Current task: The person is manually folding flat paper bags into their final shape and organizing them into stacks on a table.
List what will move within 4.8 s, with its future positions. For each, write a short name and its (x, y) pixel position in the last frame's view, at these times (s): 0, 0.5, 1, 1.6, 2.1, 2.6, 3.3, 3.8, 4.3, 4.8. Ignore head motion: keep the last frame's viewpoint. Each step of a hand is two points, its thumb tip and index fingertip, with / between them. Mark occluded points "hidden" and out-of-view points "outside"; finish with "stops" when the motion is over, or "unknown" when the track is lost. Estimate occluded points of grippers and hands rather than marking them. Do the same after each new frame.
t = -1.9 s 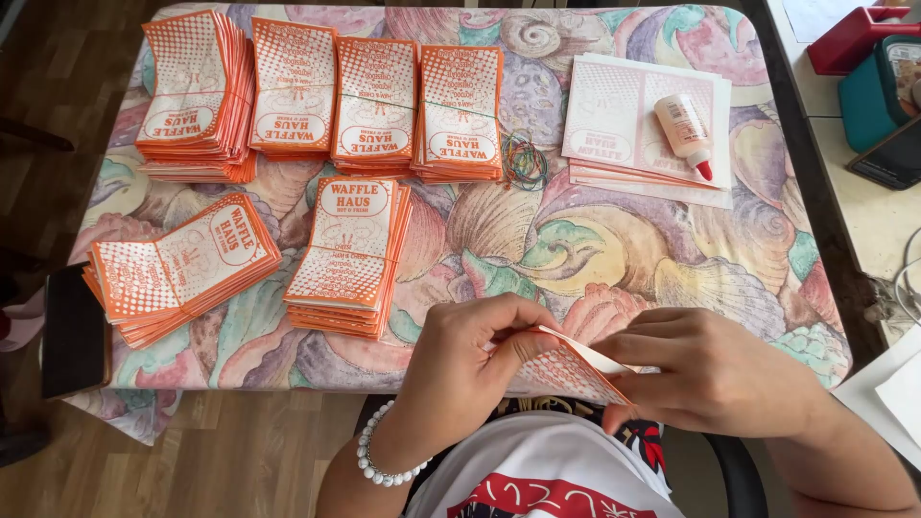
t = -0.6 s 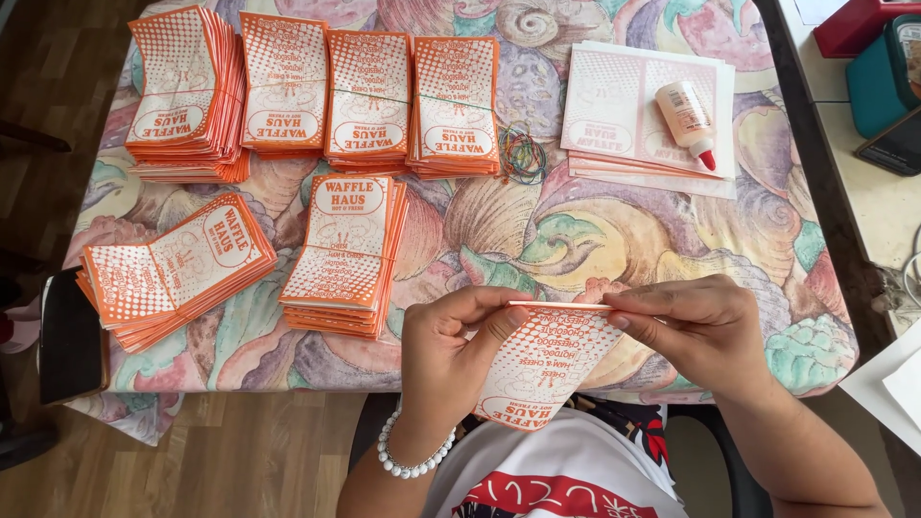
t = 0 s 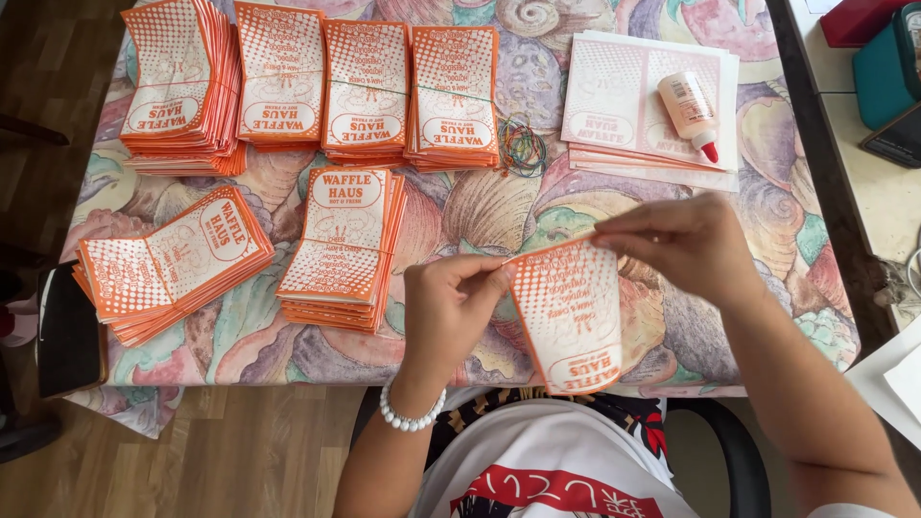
folded orange and white Waffle Haus paper bag: (567, 314) (555, 259) (559, 251) (563, 251) (554, 252) (556, 250) (558, 248) (559, 247) (554, 246) (545, 248)
left hand: (514, 266)/(514, 260) (488, 257)/(491, 257) (506, 272)/(515, 237) (505, 272)/(514, 237) (477, 239)/(488, 223) (478, 228)/(483, 223) (507, 280)/(503, 239) (508, 293)/(504, 239) stops
right hand: (600, 251)/(601, 230) (515, 287)/(515, 278) (543, 294)/(537, 290) (545, 295)/(528, 288) (532, 307)/(526, 295) (532, 307)/(524, 297) (534, 304)/(523, 295) (554, 291)/(548, 293) (554, 287)/(545, 289) (527, 239)/(530, 214)

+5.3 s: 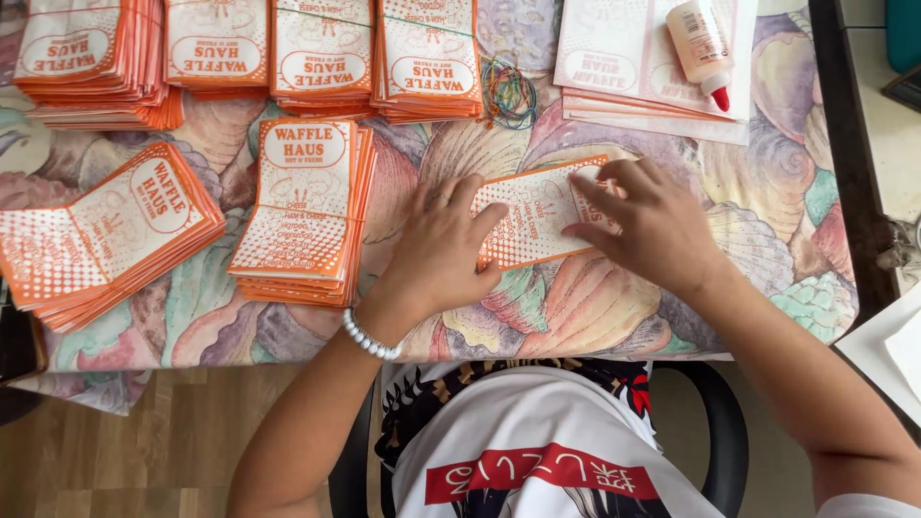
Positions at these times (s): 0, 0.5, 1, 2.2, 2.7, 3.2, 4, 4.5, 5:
folded orange and white Waffle Haus paper bag: (544, 213) (524, 228) (365, 85) (312, 143) (302, 174) (300, 206) stops
left hand: (490, 267)/(501, 213) (485, 212)/(478, 199) (291, 210)/(293, 188) (283, 216)/(283, 212) (290, 223)/(284, 228) (375, 295)/(233, 258) (442, 320)/(390, 293) (576, 40)/(578, 27) (590, 100)/(589, 99)
right hand: (568, 227)/(571, 184) (531, 223)/(525, 147) (395, 85)/outside (347, 155)/(310, 29) (311, 176)/(302, 96) (310, 195)/(295, 109) (589, 80)/(590, 25) (622, 77)/(621, 65) (656, 50)/(657, 27)

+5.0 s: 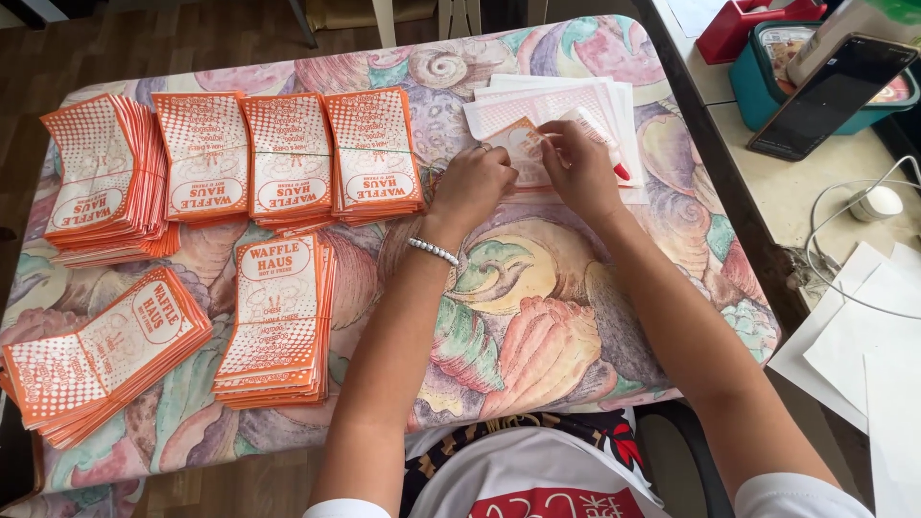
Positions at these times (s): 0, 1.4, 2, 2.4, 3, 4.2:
unfolded pale printed paper bag sheet: hidden (527, 168) (515, 148) (517, 149) (526, 154) (490, 241)
glue bottle with red cap: (591, 135) (591, 135) (591, 135) (584, 136) (572, 137) (569, 137)
left hand: (511, 185)/(510, 184) (501, 170)/(503, 174) (497, 129)/(480, 129) (475, 123)/(494, 146) (479, 140)/(475, 131) (382, 257)/(396, 248)
right hand: (544, 145)/(541, 129) (543, 152)/(541, 147) (539, 147)/(543, 142) (548, 139)/(548, 146) (570, 154)/(565, 125) (553, 228)/(606, 162)

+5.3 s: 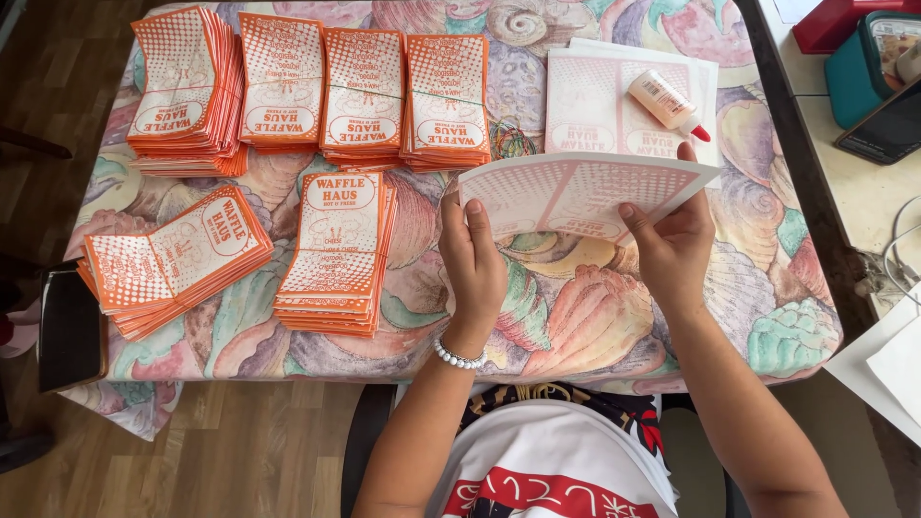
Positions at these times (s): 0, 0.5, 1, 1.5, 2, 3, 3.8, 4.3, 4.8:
unfolded pale printed paper bag sheet: (578, 197) (557, 204) (558, 252) (573, 302) (578, 303) (576, 302) stops
left hand: (465, 199)/(481, 190) (468, 205)/(483, 202) (467, 242)/(489, 252) (485, 245)/(493, 239) (483, 247)/(495, 244) (482, 255)/(484, 268) (487, 261)/(484, 272) (502, 270)/(523, 248) (511, 285)/(523, 244)
right hand: (622, 207)/(695, 142) (611, 183)/(639, 147) (580, 187)/(581, 194) (545, 230)/(549, 226) (549, 236)/(549, 234) (552, 252)/(554, 251) (547, 254)/(532, 249) (548, 256)/(535, 250) (583, 241)/(589, 242)

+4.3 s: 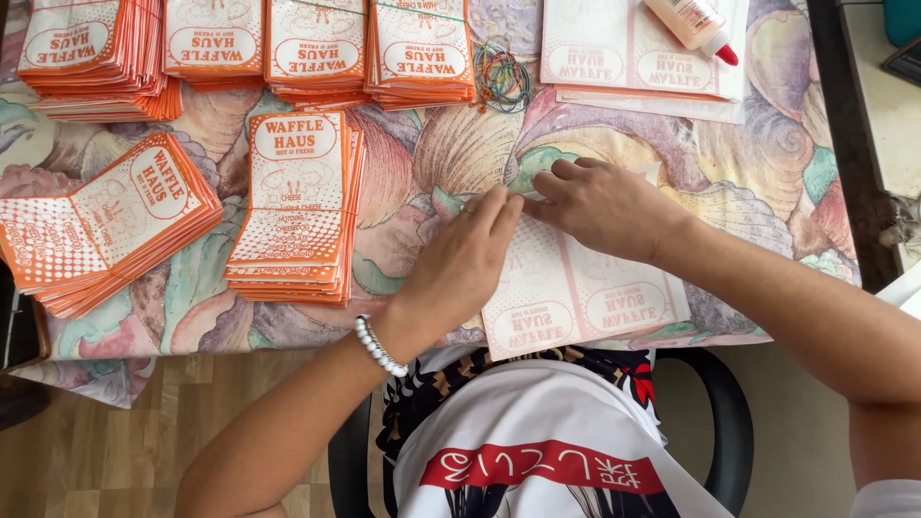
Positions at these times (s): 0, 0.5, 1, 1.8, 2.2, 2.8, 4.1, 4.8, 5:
unfolded pale printed paper bag sheet: (571, 262) (571, 262) (572, 262) (573, 265) (574, 266) (574, 266) (589, 144) (604, 161) (598, 221)
left hand: (494, 229)/(519, 202) (505, 243)/(518, 195) (506, 241)/(536, 189) (539, 234)/(562, 185) (546, 234)/(563, 188) (549, 233)/(571, 181) (492, 162)/(489, 138) (479, 185)/(509, 176) (504, 217)/(492, 263)
right hand: (547, 209)/(532, 202) (587, 191)/(594, 191) (627, 188)/(637, 190) (633, 192)/(647, 197) (636, 186)/(649, 193) (646, 187)/(630, 176) (647, 141)/(767, 9) (628, 167)/(718, 65) (681, 130)/outside

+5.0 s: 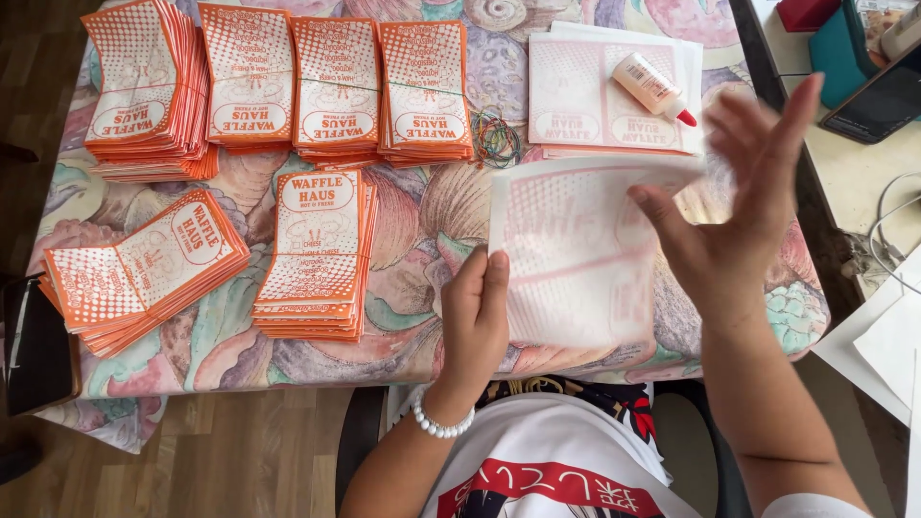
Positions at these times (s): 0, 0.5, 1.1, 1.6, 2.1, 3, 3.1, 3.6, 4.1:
unfolded pale printed paper bag sheet: (578, 259) (554, 290) (532, 292) stops
left hand: (498, 257)/(489, 298) (482, 282)/(493, 316) (463, 267)/(452, 232) (467, 268)/(451, 228) (467, 268)/(449, 231) (468, 268)/(453, 227) (468, 268)/(453, 229) (487, 258)/(506, 206) (504, 259)/(504, 214)
right hand: (636, 184)/(815, 89) (489, 207)/(483, 202) (459, 223)/(458, 217) (460, 226)/(457, 225) (476, 230)/(478, 233) (485, 228)/(490, 230) (487, 230)/(493, 230) (532, 221)/(534, 224) (563, 224)/(573, 228)

